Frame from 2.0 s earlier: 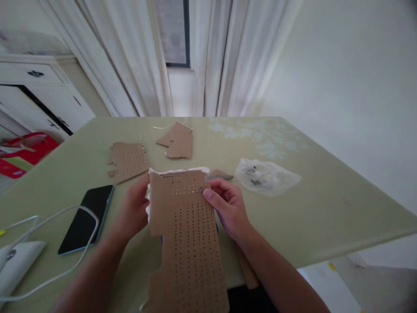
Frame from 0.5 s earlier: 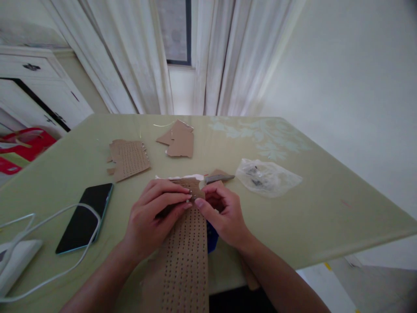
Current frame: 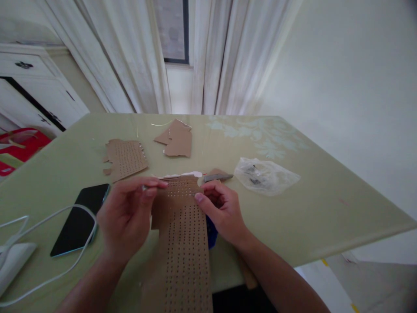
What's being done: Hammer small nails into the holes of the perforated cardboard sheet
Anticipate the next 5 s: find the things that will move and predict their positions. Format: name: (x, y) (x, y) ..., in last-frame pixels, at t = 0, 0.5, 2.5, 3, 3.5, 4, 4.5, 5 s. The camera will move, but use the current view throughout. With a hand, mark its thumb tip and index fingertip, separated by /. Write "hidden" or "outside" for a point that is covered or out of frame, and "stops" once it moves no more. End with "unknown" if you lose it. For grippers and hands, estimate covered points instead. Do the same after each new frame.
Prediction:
large perforated cardboard sheet: (182, 242) (186, 241) (193, 247) (189, 249) (203, 240) (194, 249) (212, 238) (194, 234)
small metal nail: hidden hidden (197, 205) (196, 197) (194, 191) (182, 203) (156, 177) hidden
left hand: (152, 185)/(154, 183) (143, 189)/(146, 190) (175, 197)/(186, 205) unknown
right hand: (194, 196)/(199, 196) (205, 192)/(207, 190) (199, 201)/(203, 199) (194, 206)/(200, 202) (202, 187)/(203, 182) (194, 201)/(192, 194) (209, 181)/(215, 180) (209, 183)/(212, 175)

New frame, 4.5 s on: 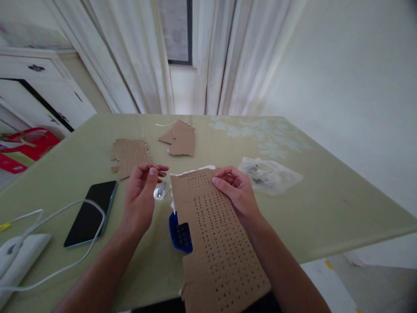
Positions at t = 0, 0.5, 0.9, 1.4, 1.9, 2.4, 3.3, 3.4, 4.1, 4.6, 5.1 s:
large perforated cardboard sheet: (216, 233) (198, 228) (200, 217) (211, 207) (214, 204) (217, 201) (213, 218) (211, 229) (206, 227) (207, 234) (204, 231)
left hand: (156, 167)/(159, 170) (167, 182)/(167, 183) (166, 183)/(166, 185) (168, 177)/(170, 172) (169, 176)/(172, 171) (163, 173)/(161, 184) (160, 198)/(171, 188) (175, 199)/(184, 191) (185, 181)/(192, 189) (190, 184)/(194, 186) (186, 186)/(189, 182)
right hand: (212, 179)/(218, 178) (212, 180)/(215, 173) (214, 178)/(216, 176) (217, 172)/(213, 170) (221, 171)/(217, 169) (223, 169)/(222, 168) (221, 175)/(215, 173) (215, 179)/(214, 174) (213, 178)/(212, 174) (208, 179)/(210, 179) (204, 183)/(208, 185)

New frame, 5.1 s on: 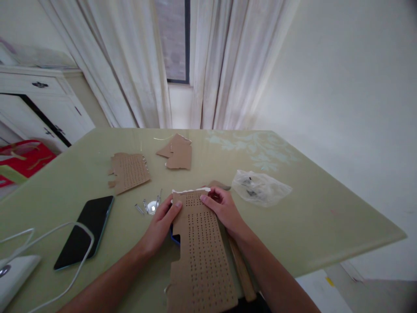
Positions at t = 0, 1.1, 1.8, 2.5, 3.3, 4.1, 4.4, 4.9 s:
small metal nail: hidden hidden hidden (157, 201) (160, 188) (181, 205) stops
right hand: (200, 196)/(204, 199) (215, 199)/(222, 204) (215, 198)/(222, 204) (214, 198)/(222, 204) (215, 198)/(222, 205) (214, 199)/(221, 204) (214, 199)/(221, 204) (203, 197)/(206, 198)

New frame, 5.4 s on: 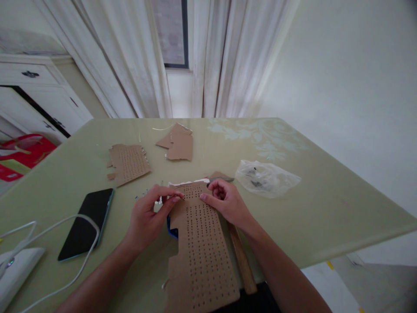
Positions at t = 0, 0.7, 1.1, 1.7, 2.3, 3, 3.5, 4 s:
wooden-handled hammer: (233, 231) (233, 231) (233, 231) (234, 225) (221, 182) (207, 191) (209, 207) (211, 203)
left hand: (176, 196)/(179, 196) (179, 197)/(184, 199) (177, 195)/(180, 196) (177, 195)/(179, 194) (182, 195)/(184, 193) (181, 195)/(185, 194) (182, 197)/(186, 198) (187, 204)/(187, 188)
right hand: (200, 195)/(209, 194) (199, 197)/(209, 194) (198, 192)/(204, 192) (221, 193)/(227, 198) (215, 178)/(211, 168) (210, 184)/(200, 165) (206, 192)/(198, 179) (206, 195)/(197, 180)

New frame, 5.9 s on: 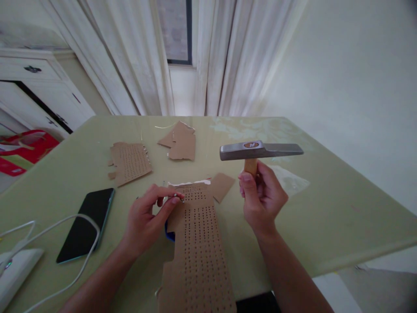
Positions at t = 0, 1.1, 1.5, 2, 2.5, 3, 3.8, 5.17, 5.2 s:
wooden-handled hammer: (250, 178) (243, 181) (230, 189) (237, 189) (233, 199) (228, 203) (262, 177) (265, 173) (266, 173)
left hand: (176, 197)/(180, 196) (183, 198)/(186, 198) (187, 200)/(189, 201) (186, 199)/(189, 200) (187, 200)/(190, 201) (191, 207)/(188, 194) (160, 181)/(158, 181) (162, 174)/(161, 173) (168, 175)/(166, 175)
right hand: (244, 176)/(245, 161) (234, 177)/(235, 165) (218, 187)/(211, 176) (217, 188)/(207, 169) (213, 194)/(204, 179) (214, 202)/(202, 187) (256, 175)/(259, 164) (265, 164)/(261, 160) (265, 164)/(261, 160)

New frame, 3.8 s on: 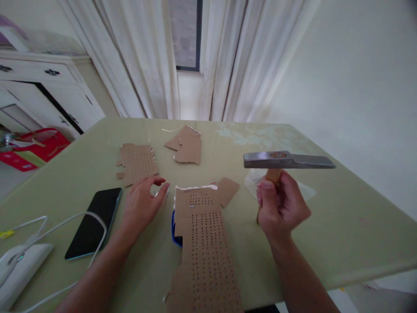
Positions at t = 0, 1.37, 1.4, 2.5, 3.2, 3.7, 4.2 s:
small metal nail: hidden (170, 179) (178, 181) (196, 202) stops
left hand: (167, 183)/(164, 183) (170, 176)/(169, 175) (177, 178)/(174, 177) (192, 202)/(196, 200) stops
right hand: (263, 182)/(267, 171) (273, 171)/(268, 167) (273, 171)/(268, 167) (274, 170)/(269, 164) (272, 171)/(267, 164) stops

